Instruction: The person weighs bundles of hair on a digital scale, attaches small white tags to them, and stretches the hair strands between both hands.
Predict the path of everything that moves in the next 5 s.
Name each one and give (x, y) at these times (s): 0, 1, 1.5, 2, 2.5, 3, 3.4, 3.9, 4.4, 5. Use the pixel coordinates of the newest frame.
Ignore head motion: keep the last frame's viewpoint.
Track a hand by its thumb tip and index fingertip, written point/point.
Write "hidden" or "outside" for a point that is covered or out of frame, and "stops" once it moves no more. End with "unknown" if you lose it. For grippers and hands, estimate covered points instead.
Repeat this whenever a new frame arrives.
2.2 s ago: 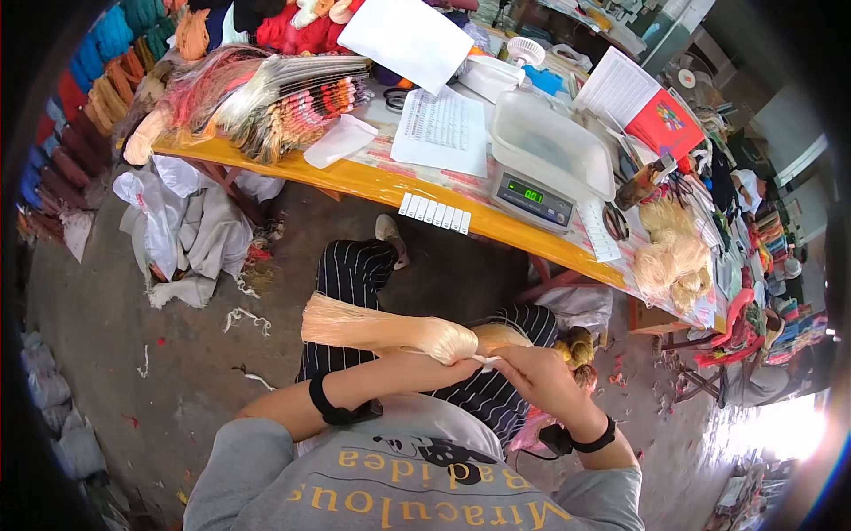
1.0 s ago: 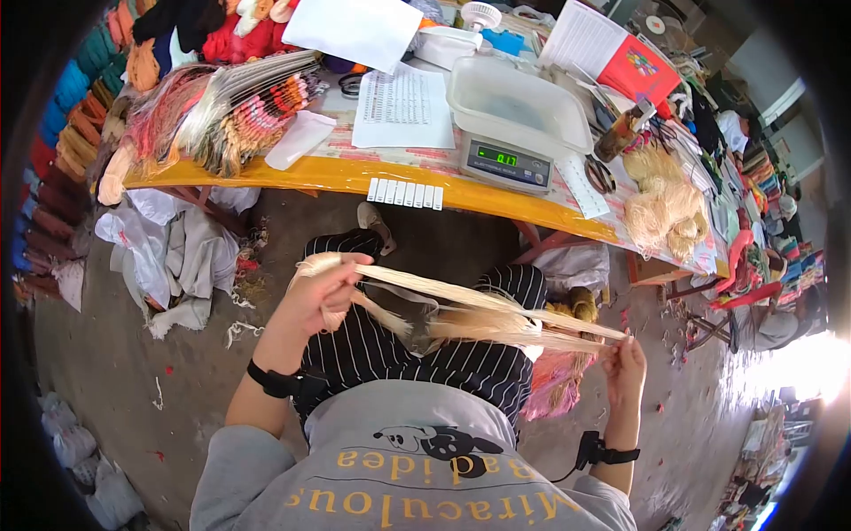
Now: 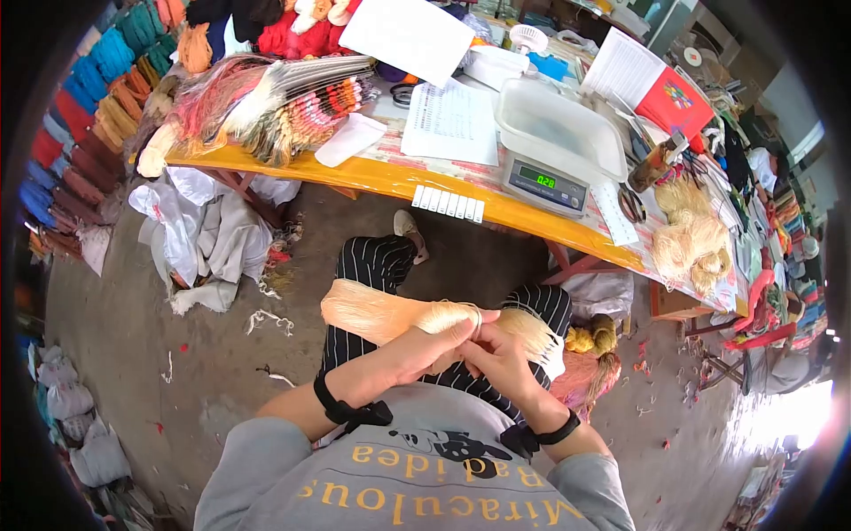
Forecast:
large peach-blonde hair bundle: (399, 316) (333, 290) (249, 296) (268, 311) (299, 297) (315, 279) (349, 269) (401, 288) (402, 251) (420, 235)
thin blonde hair bundle: (476, 324) (514, 321) (602, 316) (610, 127) (586, 120) (558, 138) (558, 138) (558, 138) (564, 136) (559, 146)
small white tag: (479, 211) (479, 211) (479, 211) (479, 211) (479, 211) (479, 211) (478, 211) (474, 291) (497, 199) (512, 158)
left hand: (471, 316)/(494, 320) (286, 257)/(287, 271) (160, 269)/(167, 264) (282, 264)/(297, 270) (310, 275)/(323, 281) (332, 261)/(351, 264) (387, 254)/(417, 268) (470, 293)/(467, 283) (491, 249)/(491, 211) (531, 202)/(509, 170)
right hand: (463, 347)/(463, 349) (614, 325)/(608, 333) (695, 292)/(686, 303) unknown

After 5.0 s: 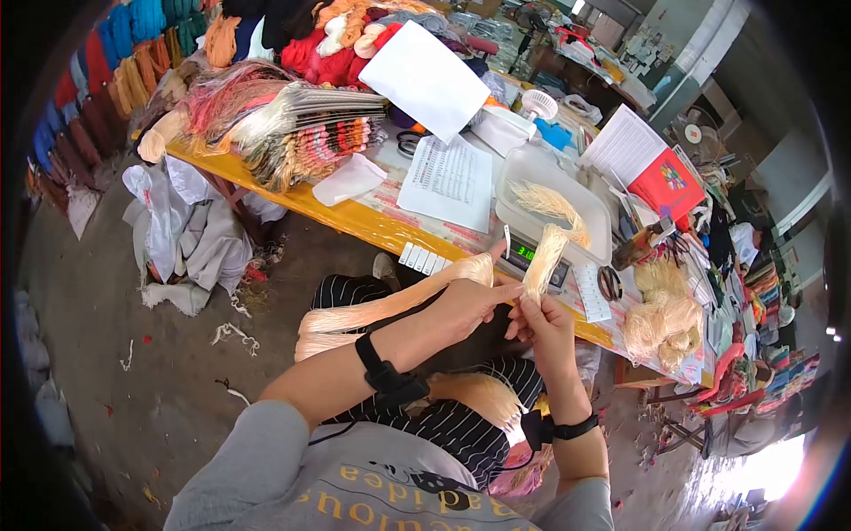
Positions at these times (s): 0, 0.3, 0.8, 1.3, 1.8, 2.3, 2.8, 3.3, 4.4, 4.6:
large peach-blonde hair bundle: (406, 300) (402, 296) (362, 301) (195, 288) (234, 345) (316, 322) (271, 343) (164, 295) (391, 307) (391, 306)
thin blonde hair bundle: (555, 239) (552, 235) (562, 230) (574, 219) (558, 231) (558, 231) (558, 231) (558, 231) (543, 248) (542, 247)
small white tag: (507, 240) (500, 237) (446, 220) (102, 227) (344, 247) (385, 306) (264, 209) (166, 197) (489, 244) (487, 247)
left hand: (518, 287)/(501, 248) (511, 286)/(493, 245) (454, 257)/(442, 219) (117, 234)/(107, 222) (338, 289)/(339, 249) (354, 308)/(386, 311) (245, 269)/(266, 218) (189, 245)/(166, 205) (499, 299)/(483, 248) (498, 299)/(481, 255)
right hand: (529, 300)/(517, 309) (531, 297)/(519, 304) (612, 224)/(603, 226) (634, 175)/(625, 174) (549, 299)/(562, 275) (441, 346)/(436, 347) (419, 390)/(418, 387) (551, 289)/(561, 277) (518, 312)/(504, 316) (520, 311)/(507, 320)

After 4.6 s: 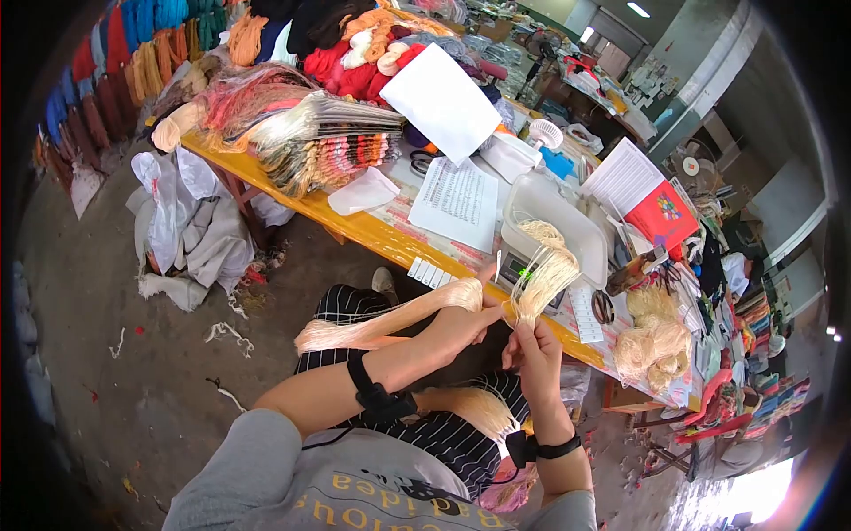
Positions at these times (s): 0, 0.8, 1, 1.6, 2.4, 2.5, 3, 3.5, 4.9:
large peach-blonde hair bundle: (406, 313) (343, 296) (212, 295) (308, 297) (357, 351) (321, 352) (215, 314) (365, 366) (402, 390)
thin blonde hair bundle: (549, 265) (573, 249) (580, 246) (562, 255) (562, 255) (562, 255) (568, 255) (554, 295) (500, 403)
small white tag: (499, 264) (203, 223) (153, 218) (369, 233) (435, 316) (300, 207) (251, 232) (445, 402) (487, 419)
left hand: (506, 311)/(490, 272) (362, 240)/(361, 217) (158, 229)/(147, 218) (338, 274)/(362, 242) (386, 395)/(417, 327) (293, 290)/(298, 221) (225, 255)/(243, 235) (430, 397)/(439, 399) (476, 420)/(477, 418)
right hand: (525, 324)/(513, 332) (637, 225)/(626, 225) (641, 207)/(634, 205) (522, 329)/(530, 301) (414, 385)/(412, 378) (429, 392)/(428, 388) (551, 299)/(564, 284) (499, 358)/(501, 358) (485, 424)/(484, 423)

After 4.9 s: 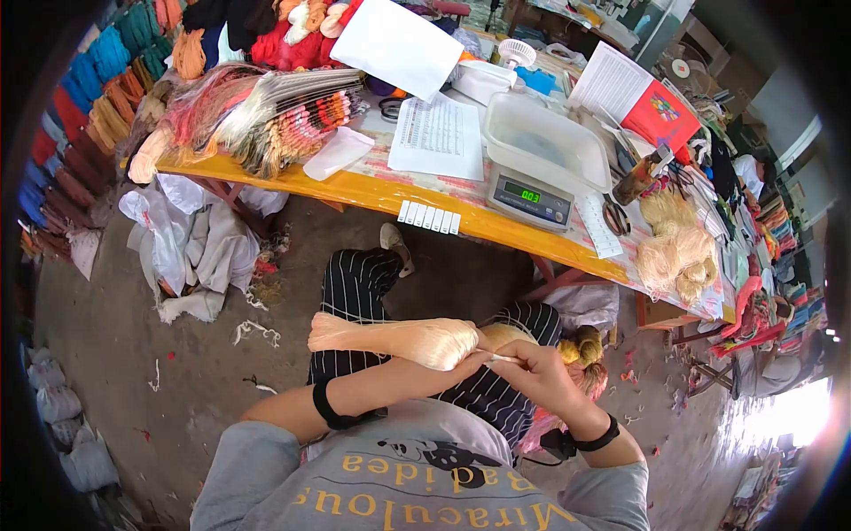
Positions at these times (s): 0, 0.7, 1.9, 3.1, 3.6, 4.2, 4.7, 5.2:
large peach-blonde hair bundle: (402, 340) (367, 270) (373, 313) (262, 289) (186, 302) (342, 310) (344, 317) (351, 315)
thin blonde hair bundle: hidden hidden (457, 324) (521, 331) (586, 329) (476, 323) (490, 326) (480, 332)
small white tag: (500, 357) (446, 305) hidden hidden hidden hidden hidden hidden
left hand: (486, 360)/(488, 357) (407, 288)/(423, 290) (447, 316)/(472, 318) (155, 244)/(155, 253) (158, 256)/(172, 254) (374, 283)/(414, 292) (402, 291)/(440, 297) (407, 295)/(443, 298)
right hand: (499, 363)/(499, 362) (565, 365)/(561, 376) (436, 352)/(432, 347) (637, 330)/(633, 339) (662, 308)/(657, 321) (432, 320)/(422, 320) (422, 328)/(420, 337) (417, 332)/(416, 335)

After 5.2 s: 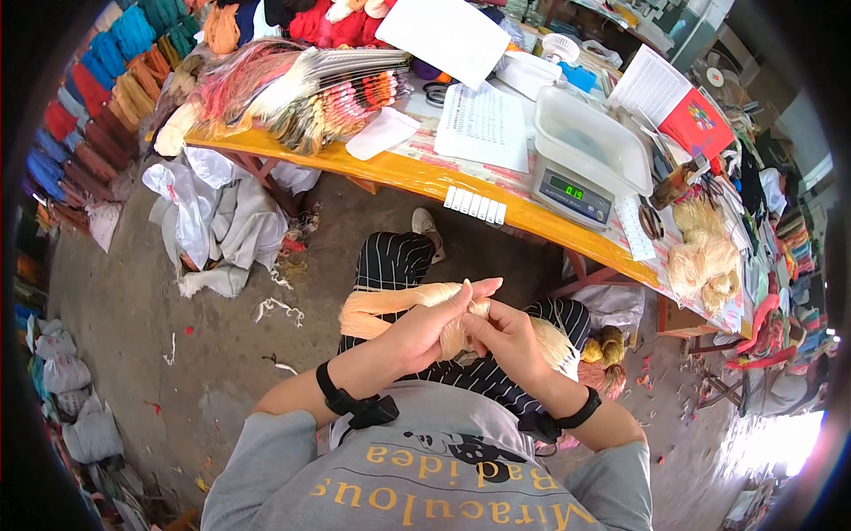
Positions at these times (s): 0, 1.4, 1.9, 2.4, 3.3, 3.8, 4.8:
large peach-blonde hair bundle: (402, 300) (316, 347) (311, 337) (301, 314) (377, 323) (316, 322) (312, 311)
thin blonde hair bundle: (532, 325) (597, 117) (677, 220) (722, 322) (468, 326) (615, 118) (583, 145)
left hand: (464, 284)/(496, 289) (288, 338)/(290, 344) unknown

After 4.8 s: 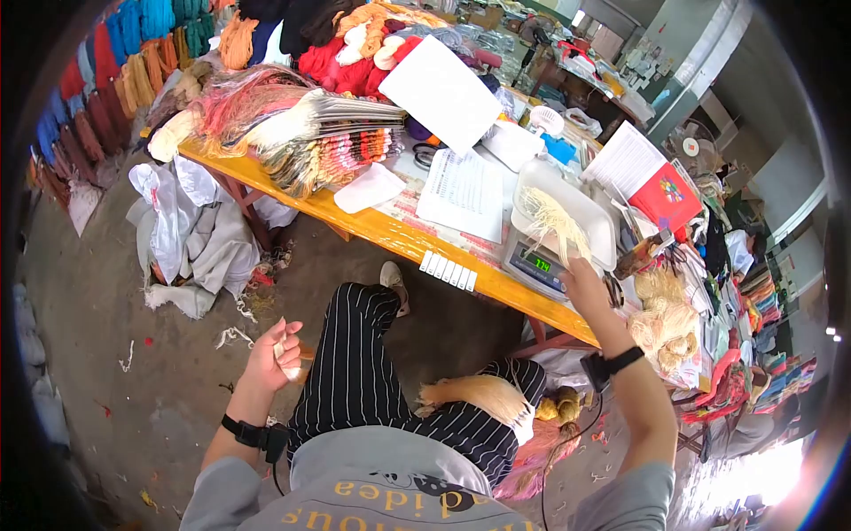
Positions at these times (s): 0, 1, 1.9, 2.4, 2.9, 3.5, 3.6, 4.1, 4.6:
large peach-blonde hair bundle: (287, 353) (364, 342) (375, 339) (397, 353) (398, 353) (431, 382) (438, 384) (434, 388) (432, 375)
thin blonde hair bundle: (556, 223) (563, 231) (563, 231) (563, 231) (569, 229) (523, 319) (510, 348) (519, 402) (523, 396)
small white tag: (471, 280) (471, 280) (473, 282) (458, 373) (460, 363) (499, 438) (510, 428) (521, 403) (515, 412)
left hand: (280, 320)/(295, 327) (392, 326)/(411, 344) (422, 335)/(439, 350) (453, 377)/(446, 372) (443, 366)/(450, 365) (494, 429)/(489, 434) (501, 422)/(499, 426) (497, 413)/(517, 389) (502, 413)/(494, 412)
right hand: (566, 275)/(570, 260) (537, 347)/(537, 335) (473, 291)/(472, 294) (478, 376)/(477, 362) (561, 273)/(578, 255) (497, 416)/(496, 425) (511, 412)/(507, 422) (519, 412)/(513, 431) (511, 417)/(515, 413)

